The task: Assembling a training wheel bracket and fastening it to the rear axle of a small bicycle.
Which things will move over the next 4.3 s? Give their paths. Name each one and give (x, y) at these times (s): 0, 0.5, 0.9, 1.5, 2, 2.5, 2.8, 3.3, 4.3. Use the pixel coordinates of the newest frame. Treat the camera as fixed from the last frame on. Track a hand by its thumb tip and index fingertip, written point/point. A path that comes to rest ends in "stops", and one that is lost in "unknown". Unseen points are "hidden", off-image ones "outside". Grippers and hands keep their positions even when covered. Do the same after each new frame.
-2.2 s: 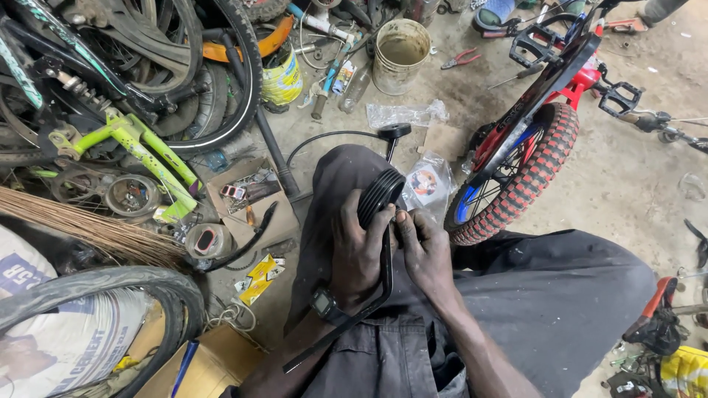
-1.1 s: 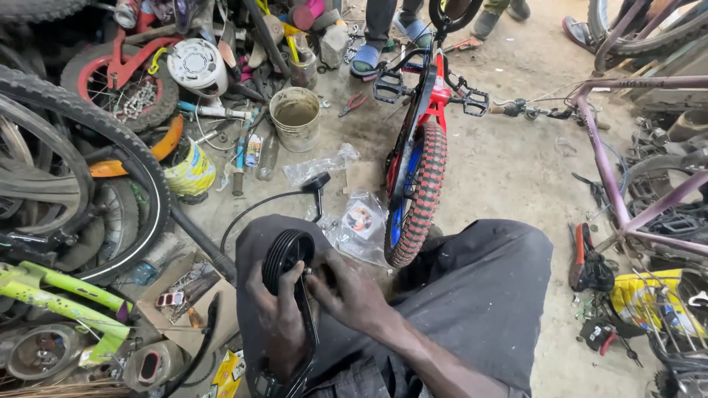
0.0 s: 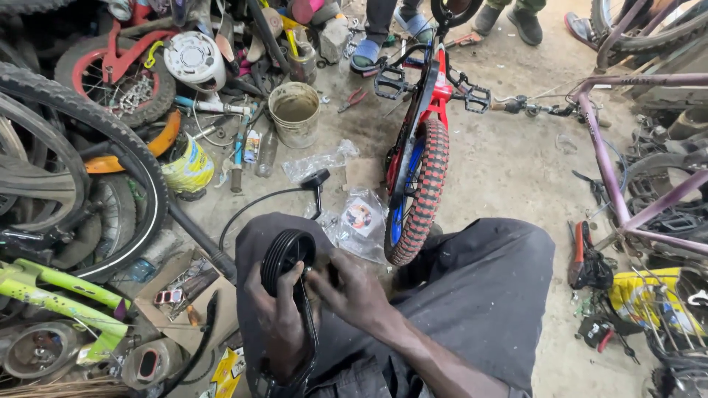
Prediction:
black training wheel with slotted bracket: (290, 262) (291, 260) (294, 260) (307, 255) (307, 171) (298, 155) (277, 147) (259, 132) (272, 128)
long silver ring spanner: hidden hidden hidden hidden (322, 258) (322, 258) (322, 258) (327, 243) (346, 184)
left hand: (311, 287)/(301, 267) (312, 294)/(301, 264) (315, 292)/(305, 264) (321, 279)/(319, 256) (319, 185)/(314, 170) (301, 169)/(298, 149) (285, 158)/(280, 142) (248, 137)/(249, 130) (247, 120)/(277, 111)
right hand: (314, 278)/(321, 272) (316, 274)/(322, 276) (313, 278)/(318, 271) (322, 265)/(330, 259) (319, 178)/(315, 166) (320, 151)/(321, 145) (349, 155)/(342, 157) (340, 243)/(340, 246) (338, 150)/(340, 147)

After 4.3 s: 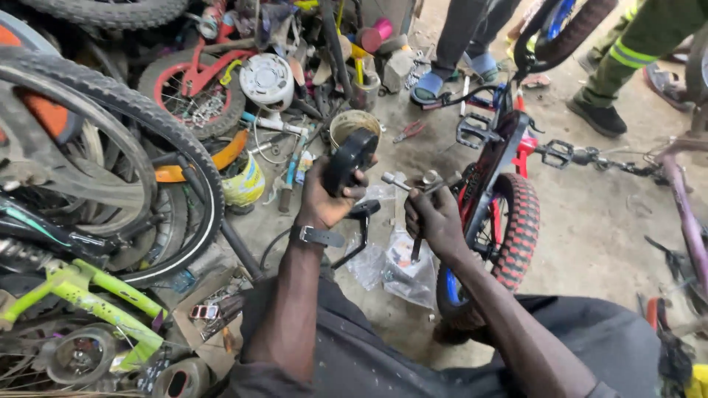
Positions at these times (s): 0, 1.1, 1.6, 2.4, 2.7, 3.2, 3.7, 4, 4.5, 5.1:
black training wheel with slotted bracket: (350, 163) (388, 186) (421, 207) (398, 270) (352, 258) (351, 280) (354, 290) (366, 279) (372, 283) (370, 278)
Y-shaped socket wrench: (414, 189) (410, 212) (436, 246) (432, 233) (347, 207) (332, 231) (317, 257) (335, 253) (327, 288) (338, 268)
long silver ring spanner: (420, 229) (469, 209) (465, 207) (440, 247) (430, 262) (466, 289) (423, 308) (410, 305) (414, 331) (412, 327)
left hand: (326, 153)/(357, 146) (374, 167)/(396, 181) (404, 201)/(413, 173) (391, 274)/(387, 236) (351, 265)/(321, 226) (351, 289)/(319, 258) (360, 307)/(326, 271) (376, 306)/(335, 263) (391, 323)/(351, 274) (345, 272)/(354, 259)
right hand: (414, 192)/(416, 188) (409, 222)/(401, 207) (444, 215)/(441, 209) (395, 246)/(388, 242) (419, 223)/(408, 243) (389, 322)/(376, 301) (383, 310)/(383, 290) (388, 301)/(385, 272) (392, 284)/(388, 270) (394, 278)/(387, 265)

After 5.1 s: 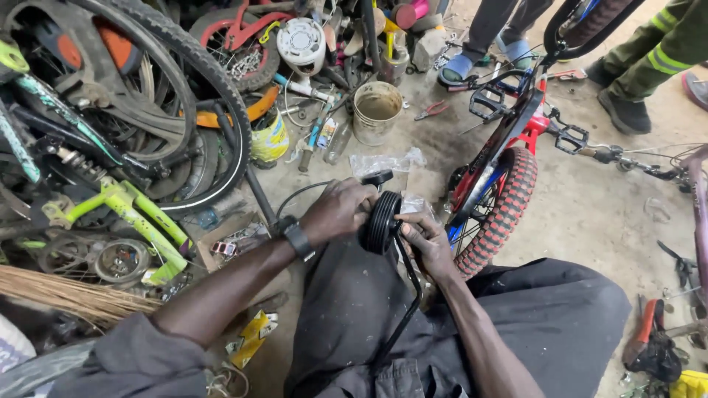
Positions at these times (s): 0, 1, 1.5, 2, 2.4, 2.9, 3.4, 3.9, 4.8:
black training wheel with slotted bracket: (384, 223) (427, 185) (403, 195) (416, 214) (413, 178) (405, 179) (415, 185) (426, 198) (421, 173)
Y-shaped socket wrench: (356, 210) (373, 148) (352, 171) (356, 199) (355, 174) (361, 184) (404, 235) (405, 247) (374, 174)
long silver ring spanner: (416, 271) (431, 236) (441, 214) (447, 244) (452, 266) (467, 252) (512, 177) (508, 149) (482, 237)
left hand: (363, 215)/(373, 204) (411, 179)/(398, 187) (380, 185)/(386, 190) (403, 215)/(398, 212) (385, 189)/(394, 178) (400, 189)/(399, 185) (401, 204)/(402, 208) (395, 216)/(393, 225) (399, 193)/(406, 188)
right hand: (406, 227)/(400, 216) (450, 185)/(448, 187) (430, 213)/(423, 188) (441, 229)/(433, 215) (442, 182)/(440, 170) (425, 187)/(424, 166) (446, 179)/(439, 171) (443, 183)/(443, 185) (445, 166)/(443, 176)

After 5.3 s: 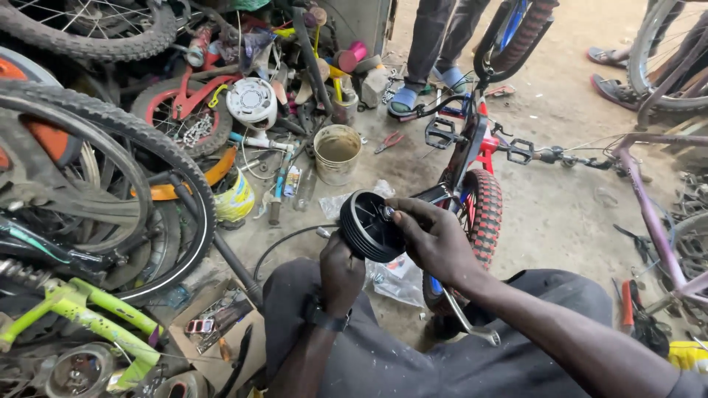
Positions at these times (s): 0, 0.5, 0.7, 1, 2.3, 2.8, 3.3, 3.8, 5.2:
black training wheel with slotted bracket: (373, 227) (416, 250) (432, 241) (445, 239) (429, 253) (418, 225) (431, 247) (429, 256) (407, 238)
Y-shaped socket wrench: (326, 233) (369, 260) hidden hidden hidden hidden hidden (374, 302) (381, 213)
long silver ring spanner: (445, 290) (503, 319) (500, 298) (489, 301) (473, 167) (457, 223) (512, 193) (475, 180) (460, 239)
left hand: (355, 249)/(365, 241) (399, 279)/(404, 273) (417, 260)/(427, 258) (451, 243)/(451, 249) (421, 245)/(416, 259) (412, 238)/(418, 229) (427, 244)/(430, 244) (432, 254)/(416, 261) (406, 248)/(405, 238)
right hand: (394, 219)/(385, 207) (446, 247)/(433, 240) (456, 238)/(445, 231) (461, 240)/(456, 229) (476, 246)/(450, 249) (443, 235)/(450, 229) (467, 250)/(468, 243) (455, 249)/(459, 242) (437, 252)/(433, 238)

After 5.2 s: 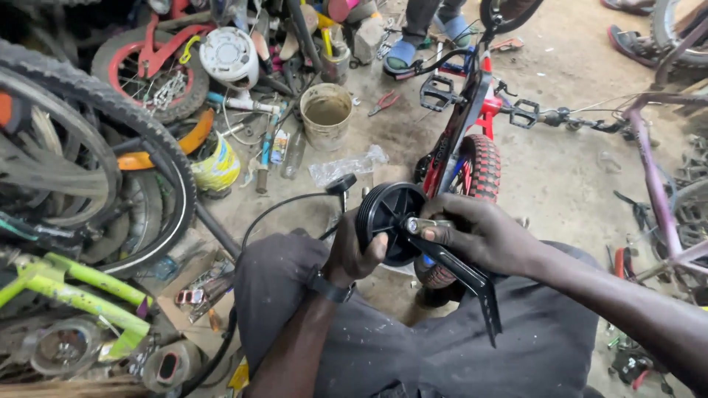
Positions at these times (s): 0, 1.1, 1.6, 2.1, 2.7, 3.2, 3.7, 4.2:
black training wheel with slotted bracket: (394, 223) (384, 225) (399, 264) (406, 270) (401, 249) (402, 256) (400, 234) (408, 271)
long silver ring spanner: (454, 226) (463, 221) (449, 171) (459, 184) (508, 203) (468, 172) (497, 196) (456, 175)
left hand: (392, 236)/(392, 223) (380, 236)/(373, 220) (392, 253)/(385, 263) (413, 263)/(401, 271) (392, 247)/(400, 247) (401, 250)/(406, 248) (393, 236)/(394, 228) (414, 254)/(417, 259)
right hand: (426, 240)/(422, 224) (422, 240)/(419, 224) (434, 275)/(421, 258) (435, 273)/(428, 262) (446, 262)/(438, 247) (432, 262)/(424, 254) (448, 238)/(435, 223) (432, 281)/(432, 282)

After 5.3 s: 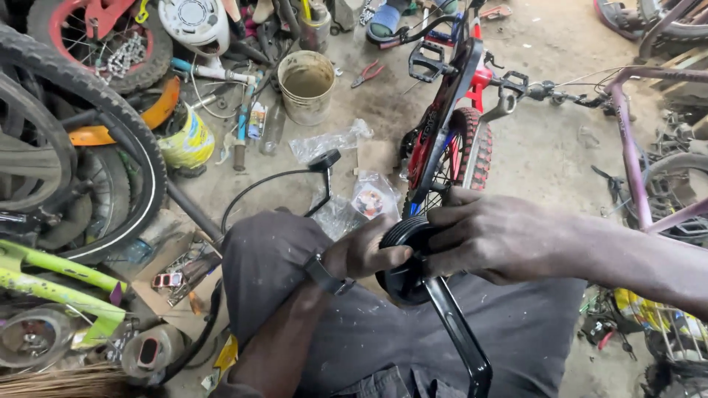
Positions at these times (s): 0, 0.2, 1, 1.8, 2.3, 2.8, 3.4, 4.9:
black training wheel with slotted bracket: (412, 261) (408, 246) (401, 242) (384, 215) (384, 229) (393, 212) (384, 206) (418, 220)
long silver ring spanner: (470, 166) (488, 182) (455, 145) (494, 146) (467, 161) (482, 226) (425, 214) (483, 240)
left hand: (408, 257)/(397, 256) (393, 246)/(396, 246) (392, 231)/(410, 218) (370, 204)/(367, 201) (372, 214)/(382, 201) (370, 184)/(384, 192) (385, 187)/(372, 224) (417, 208)/(399, 236)
right hand: (460, 272)/(441, 268) (447, 255)/(436, 249) (445, 256)/(436, 249) (441, 230)/(427, 223) (419, 238)/(414, 213) (425, 213)/(425, 211) (406, 203)/(401, 207) (442, 224)/(437, 213)

